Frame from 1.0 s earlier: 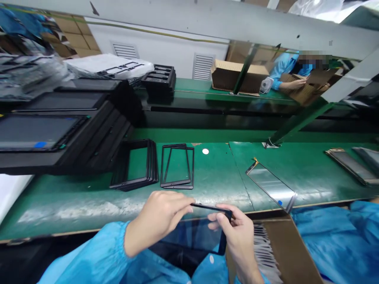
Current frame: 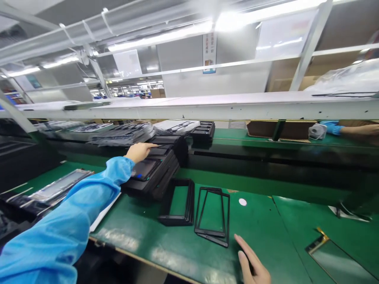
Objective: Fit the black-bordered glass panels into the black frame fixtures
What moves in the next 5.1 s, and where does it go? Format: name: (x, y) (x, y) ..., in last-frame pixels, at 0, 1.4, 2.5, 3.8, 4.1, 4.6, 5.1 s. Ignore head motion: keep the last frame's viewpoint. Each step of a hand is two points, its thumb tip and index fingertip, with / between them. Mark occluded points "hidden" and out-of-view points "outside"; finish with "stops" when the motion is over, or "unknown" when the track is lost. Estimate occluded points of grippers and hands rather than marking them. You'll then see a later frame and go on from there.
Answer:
black-bordered glass panel: (343, 264) hidden (233, 270) (234, 282) (233, 282) (229, 278) (223, 276)
thin black plastic frame: (211, 211) (225, 231) outside outside outside outside outside
left hand: (150, 150)/(156, 146) (217, 201)/(218, 192) (219, 236)/(220, 219) (223, 258)/(226, 241) (223, 258)/(226, 243) (221, 256)/(223, 243) (218, 255)/(221, 241)

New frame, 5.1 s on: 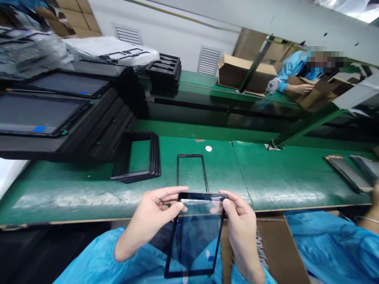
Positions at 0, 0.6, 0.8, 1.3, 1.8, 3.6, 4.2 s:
black-bordered glass panel: (196, 234) (196, 232) (192, 218) (194, 214) (192, 214) (188, 229) (195, 232)
thin black plastic frame: (196, 234) (196, 232) (192, 218) (194, 214) (192, 214) (188, 229) (195, 232)
left hand: (187, 203)/(189, 189) (190, 213)/(202, 188) (178, 196)/(180, 179) (176, 197)/(170, 181) (174, 197)/(168, 183) (194, 206)/(200, 205) (188, 200)/(193, 196)
right hand: (223, 196)/(218, 192) (215, 202)/(208, 197) (232, 197)/(221, 203) (236, 196)/(227, 201) (233, 198)/(225, 201) (221, 205)/(217, 200) (227, 194)/(213, 194)

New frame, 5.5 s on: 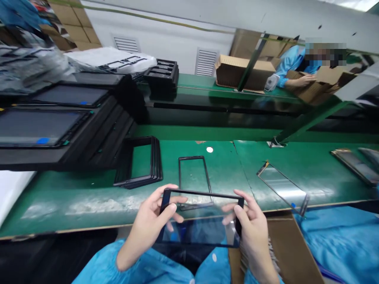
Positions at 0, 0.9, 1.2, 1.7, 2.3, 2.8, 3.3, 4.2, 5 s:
black-bordered glass panel: (200, 219) (206, 196) (159, 161) (85, 63) (88, 72) (90, 79) stops
thin black plastic frame: (200, 219) (206, 196) (159, 161) (85, 63) (88, 72) (90, 79) stops
black-bordered glass panel: (282, 188) (282, 188) (282, 188) (282, 188) (282, 188) (279, 196) (257, 217) (216, 227) (214, 224)
thin black plastic frame: (195, 181) (195, 181) (195, 181) (195, 181) (195, 181) (193, 188) (215, 202) (212, 214) (213, 221)
left hand: (177, 200)/(174, 187) (178, 196)/(164, 161) (151, 176)/(164, 157) (96, 75)/(90, 66) (144, 107)/(152, 106) (193, 159)/(190, 157) (199, 177)/(200, 165) (193, 191)/(193, 177) (195, 196)/(196, 182)
right hand: (236, 203)/(234, 191) (236, 195)/(237, 185) (217, 177)/(219, 162) unknown

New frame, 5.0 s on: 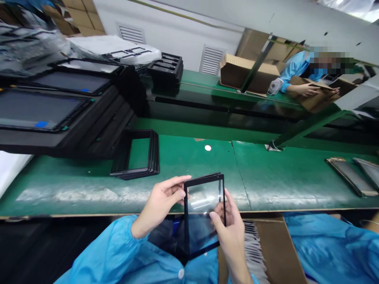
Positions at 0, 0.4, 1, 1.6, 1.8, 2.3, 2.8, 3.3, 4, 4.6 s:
black-bordered glass panel: (205, 217) (205, 216) (203, 215) (202, 228) (203, 228) (196, 215) (195, 212) (194, 218) (190, 224) (191, 232)
thin black plastic frame: (204, 215) (204, 215) (203, 216) (200, 229) (201, 228) (196, 215) (194, 213) (193, 219) (189, 224) (191, 232)
left hand: (189, 190)/(191, 177) (187, 190)/(189, 176) (187, 191)/(189, 179) (185, 201)/(187, 189) (184, 199)/(189, 189) (183, 196)/(183, 182) (178, 192)/(171, 182) (185, 199)/(194, 189) (194, 200)/(203, 194) (184, 197)/(189, 194)
right hand: (212, 209)/(223, 191) (211, 210)/(222, 191) (217, 208)/(224, 190) (223, 198)/(220, 196) (225, 197)/(221, 195) (231, 197)/(219, 202) (234, 196)/(224, 207) (223, 207)/(219, 203) (215, 201)/(206, 191) (222, 198)/(209, 212)

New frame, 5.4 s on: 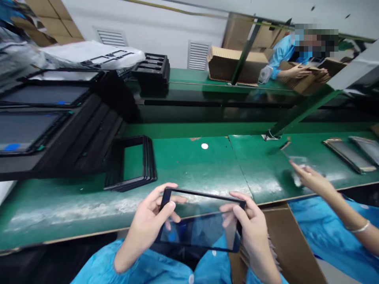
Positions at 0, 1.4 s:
black-bordered glass panel: (200, 221) (191, 164)
thin black plastic frame: (200, 221) (191, 164)
left hand: (175, 198)/(173, 186) (115, 195)/(119, 181)
right hand: (235, 202)/(230, 194) (165, 177)/(157, 169)

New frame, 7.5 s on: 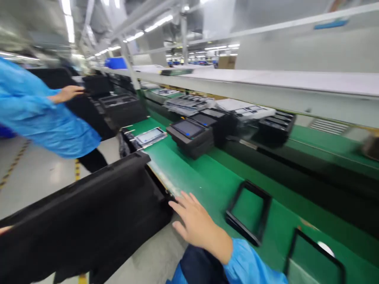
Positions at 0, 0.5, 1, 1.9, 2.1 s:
black-bordered glass panel: (314, 264) (314, 264) (314, 264) (291, 279) (258, 225)
thin black plastic frame: (314, 264) (314, 264) (314, 264) (291, 279) (258, 225)
stack of black plastic frames: (249, 211) (259, 211) (281, 220) (308, 226) (308, 226)
black foam sheet: hidden (206, 174) (236, 157) (247, 162) (247, 162)
right hand: (173, 220)/(170, 200) (240, 226)/(233, 210) (269, 261)/(269, 235) outside outside/(274, 274)

